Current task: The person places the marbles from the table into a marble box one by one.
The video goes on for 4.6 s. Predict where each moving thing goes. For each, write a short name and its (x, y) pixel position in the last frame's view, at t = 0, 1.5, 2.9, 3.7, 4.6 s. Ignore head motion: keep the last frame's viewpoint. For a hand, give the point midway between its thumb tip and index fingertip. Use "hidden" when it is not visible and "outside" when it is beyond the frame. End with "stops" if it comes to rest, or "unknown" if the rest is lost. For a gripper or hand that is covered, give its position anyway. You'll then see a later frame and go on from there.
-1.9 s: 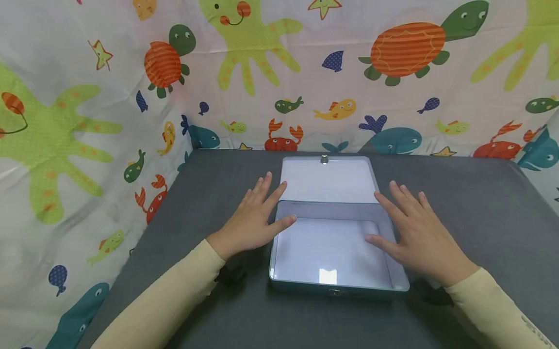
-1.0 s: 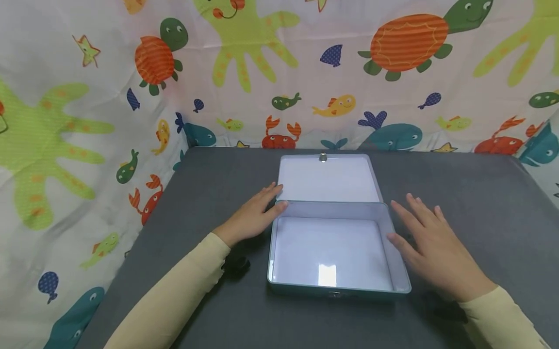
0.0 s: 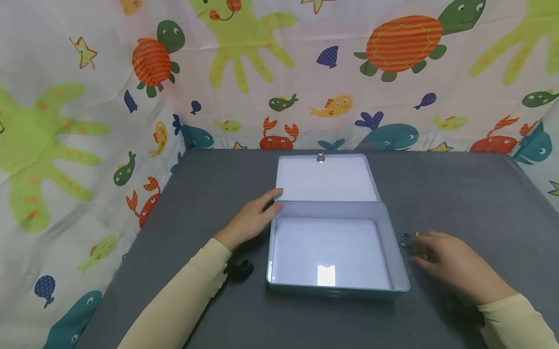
red marble: hidden hidden (291, 211) (285, 221) (279, 222)
right hand: (411, 254) (395, 208) (291, 212) (286, 224) (283, 222)

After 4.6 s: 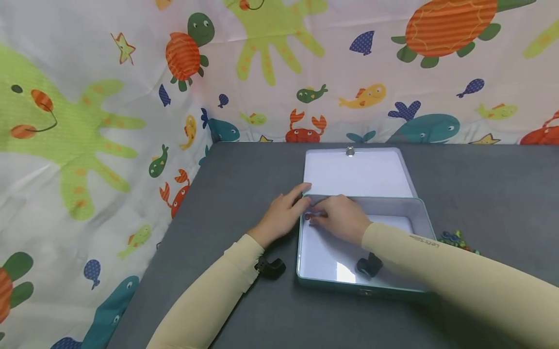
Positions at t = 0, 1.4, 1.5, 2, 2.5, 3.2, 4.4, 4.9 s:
yellow-green marble: hidden hidden hidden hidden hidden hidden (455, 237) (456, 222)
right hand: (311, 217) (340, 208) (347, 205) (406, 187) (450, 202) (456, 226) (455, 238) (455, 221)

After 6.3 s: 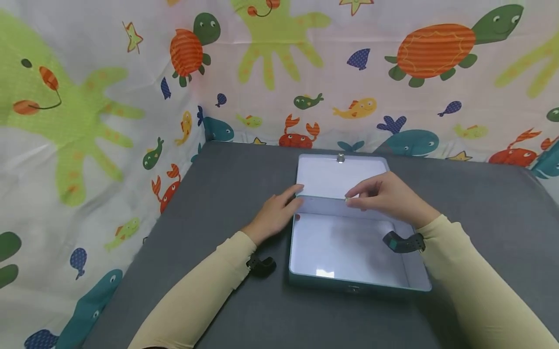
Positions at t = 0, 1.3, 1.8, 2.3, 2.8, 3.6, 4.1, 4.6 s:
yellow-green marble: (347, 201) (304, 221) (299, 222) (300, 222) (302, 220) (302, 226) stops
right hand: (347, 203) (306, 223) (302, 224) (303, 222) (307, 224) (317, 214) (359, 204) (409, 203)

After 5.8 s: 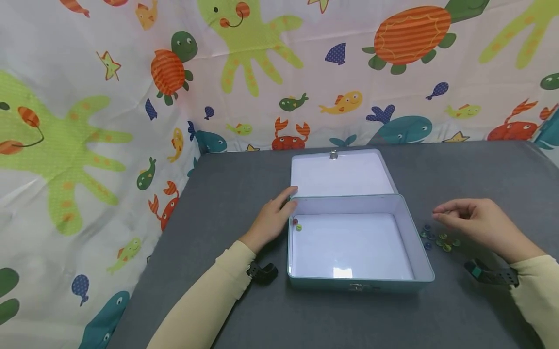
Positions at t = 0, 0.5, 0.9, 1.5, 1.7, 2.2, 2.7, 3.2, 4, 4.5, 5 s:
yellow-green marble: hidden hidden hidden hidden hidden (440, 236) (431, 217) (414, 199) (368, 189) (343, 192) (318, 198)
right hand: (433, 216) (430, 224) (431, 226) (442, 234) (445, 238) (445, 238) (429, 218) (414, 201) (368, 192) (344, 194) (320, 201)

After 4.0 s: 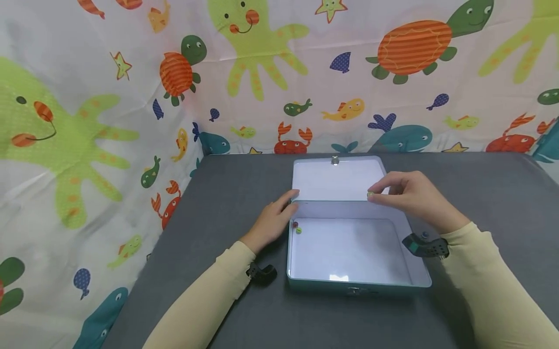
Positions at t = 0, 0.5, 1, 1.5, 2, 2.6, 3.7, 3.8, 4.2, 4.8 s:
yellow-green marble: (369, 194) (345, 196) (320, 201) (301, 223) (298, 231) (299, 240) (302, 233) stops
right hand: (369, 197) (345, 198) (322, 204) (304, 225) (301, 233) (301, 241) (301, 228) (301, 225) (308, 212) (330, 203)

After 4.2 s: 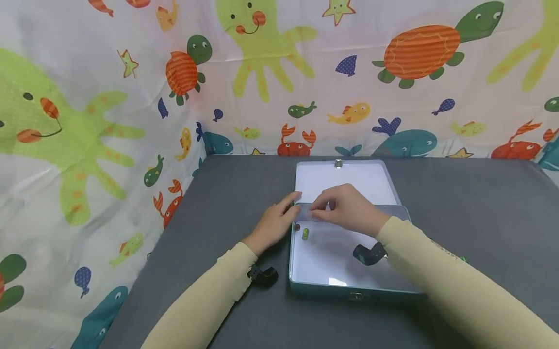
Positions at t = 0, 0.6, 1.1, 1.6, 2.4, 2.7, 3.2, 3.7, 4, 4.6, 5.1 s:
dark blue marble: hidden hidden hidden hidden hidden hidden (425, 242) (426, 242) (426, 241) (430, 225) (422, 212)
right hand: (312, 215) (334, 206) (357, 207) (388, 212) (421, 222) (425, 227) (426, 235) (428, 242) (429, 242) (432, 227) (425, 214)

